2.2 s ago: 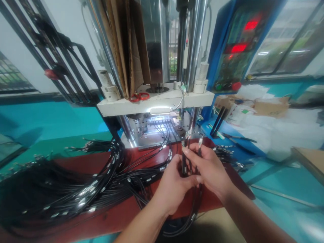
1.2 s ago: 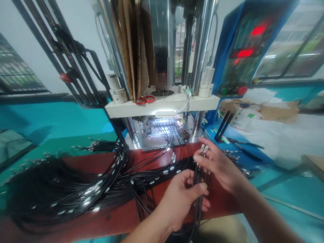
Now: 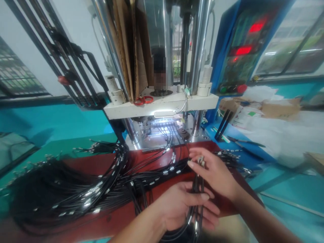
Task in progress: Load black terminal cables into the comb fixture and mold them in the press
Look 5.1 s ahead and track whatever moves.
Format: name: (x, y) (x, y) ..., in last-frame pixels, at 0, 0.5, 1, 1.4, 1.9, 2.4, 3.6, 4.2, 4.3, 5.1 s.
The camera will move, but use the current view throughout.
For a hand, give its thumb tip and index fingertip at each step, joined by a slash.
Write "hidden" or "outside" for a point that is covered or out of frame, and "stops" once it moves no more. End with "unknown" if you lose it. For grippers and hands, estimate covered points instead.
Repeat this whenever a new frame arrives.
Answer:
bunch of black cables with metal terminals: (196, 202) (191, 209) (186, 213) (191, 210) (195, 209) (199, 209) (198, 212) (195, 206) (197, 207) (197, 211)
metal comb fixture bar: (179, 133) (179, 133) (183, 137) (209, 152) (227, 166) (226, 168) (219, 165) (224, 169) (223, 169) (227, 167)
left hand: (211, 196)/(213, 197) (202, 193)/(198, 188) (198, 192)/(192, 192) (199, 186)/(197, 187) (212, 196)/(203, 195) (215, 190)/(209, 189) (217, 193)/(213, 193) (205, 176)/(204, 181) (206, 179)/(205, 180) (214, 188)/(211, 190)
right hand: (191, 163)/(191, 151) (189, 145)/(186, 146) (184, 148)/(184, 146) (215, 164)/(215, 170) (216, 178)/(210, 175) (211, 181)/(206, 178) (215, 174)/(205, 171) (221, 174)/(211, 171) (220, 175)/(211, 173) (221, 175)/(209, 174)

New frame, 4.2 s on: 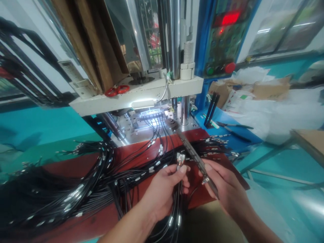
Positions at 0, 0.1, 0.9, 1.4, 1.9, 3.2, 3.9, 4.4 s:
bunch of black cables with metal terminals: (177, 199) (179, 199) (180, 203) (179, 205) (179, 206) (177, 200) stops
left hand: (187, 167)/(188, 172) (188, 170)/(189, 171) (197, 179)/(195, 179) (198, 180)/(196, 181) (198, 181)/(196, 182) (187, 176)/(186, 169) (191, 168)/(187, 174) (192, 169)/(187, 181)
right hand: (204, 163)/(197, 160) (204, 164)/(196, 162) (204, 164)/(194, 163) (204, 164)/(195, 162) (202, 166)/(193, 163) (204, 165)/(194, 162) (202, 164)/(193, 163) (201, 165)/(191, 165)

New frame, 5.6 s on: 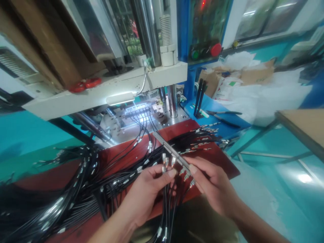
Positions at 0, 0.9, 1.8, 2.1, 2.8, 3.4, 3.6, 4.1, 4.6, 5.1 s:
bunch of black cables with metal terminals: (169, 205) (167, 205) (167, 206) (166, 202) (167, 205) (165, 212) (165, 213) (163, 207) stops
metal comb fixture bar: (178, 157) (180, 158) (179, 163) (180, 158) (178, 163) (175, 166) (174, 167) (177, 164) (174, 166) (175, 166)
left hand: (176, 170)/(175, 176) (174, 164)/(170, 176) (178, 166)/(177, 173) (166, 162)/(167, 162) (170, 162)/(174, 171) (171, 163)/(173, 173) (170, 163)/(172, 174) (152, 170)/(152, 167) (162, 164)/(161, 171) (164, 163)/(161, 172)
right hand: (191, 168)/(181, 157) (191, 162)/(182, 155) (188, 163)/(176, 158) (190, 160)/(180, 158) (188, 163)/(177, 160) (188, 170)/(177, 159) (187, 170)/(176, 160) (189, 167)/(180, 156) (189, 168)/(178, 158) (189, 171)/(178, 158)

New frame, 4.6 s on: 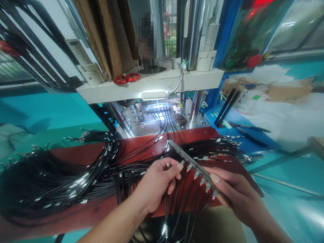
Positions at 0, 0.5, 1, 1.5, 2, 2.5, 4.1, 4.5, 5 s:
bunch of black cables with metal terminals: (179, 208) (180, 208) (180, 207) (181, 206) (183, 208) (182, 211) (182, 190) stops
metal comb fixture bar: (198, 169) (197, 169) (199, 168) (199, 170) (198, 171) (195, 173) (164, 182) stops
left hand: (182, 164)/(180, 171) (184, 164)/(180, 171) (178, 174)/(179, 169) (170, 167)/(173, 170) (178, 167)/(180, 170) (178, 166)/(181, 171) (167, 116)/(172, 117) (169, 124)/(172, 123) (168, 125)/(171, 125)
right hand: (212, 175)/(199, 162) (211, 178)/(198, 162) (217, 175)/(202, 165) (218, 175)/(203, 168) (215, 178)/(201, 167) (211, 180)/(198, 166) (184, 154)/(183, 156) (164, 106)/(166, 104) (161, 106)/(162, 104)

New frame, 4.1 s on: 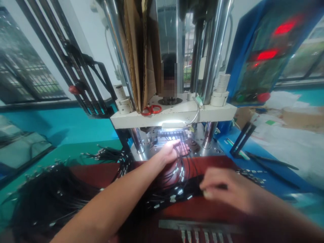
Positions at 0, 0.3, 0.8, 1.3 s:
bunch of black cables with molded ends: (179, 161) (179, 163) (179, 164) (179, 169)
left hand: (181, 140)/(185, 142) (183, 149)/(186, 149) (182, 151)/(185, 150) (182, 146)/(185, 148)
right hand: (203, 189)/(201, 191) (177, 130)/(178, 128) (174, 130)/(175, 128) (172, 138)/(174, 136)

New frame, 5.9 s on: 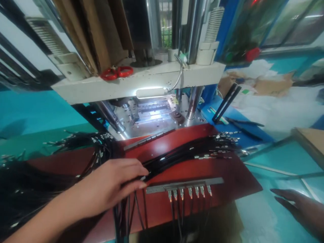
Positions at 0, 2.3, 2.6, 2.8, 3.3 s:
bunch of black cables with metal terminals: (187, 217) (160, 140) (158, 138) stops
metal comb fixture bar: (185, 185) (155, 110) (152, 108) stops
left hand: (142, 183)/(151, 175) (142, 108)/(139, 108) (139, 111)/(143, 106) (142, 113)/(148, 108) (143, 113)/(149, 108)

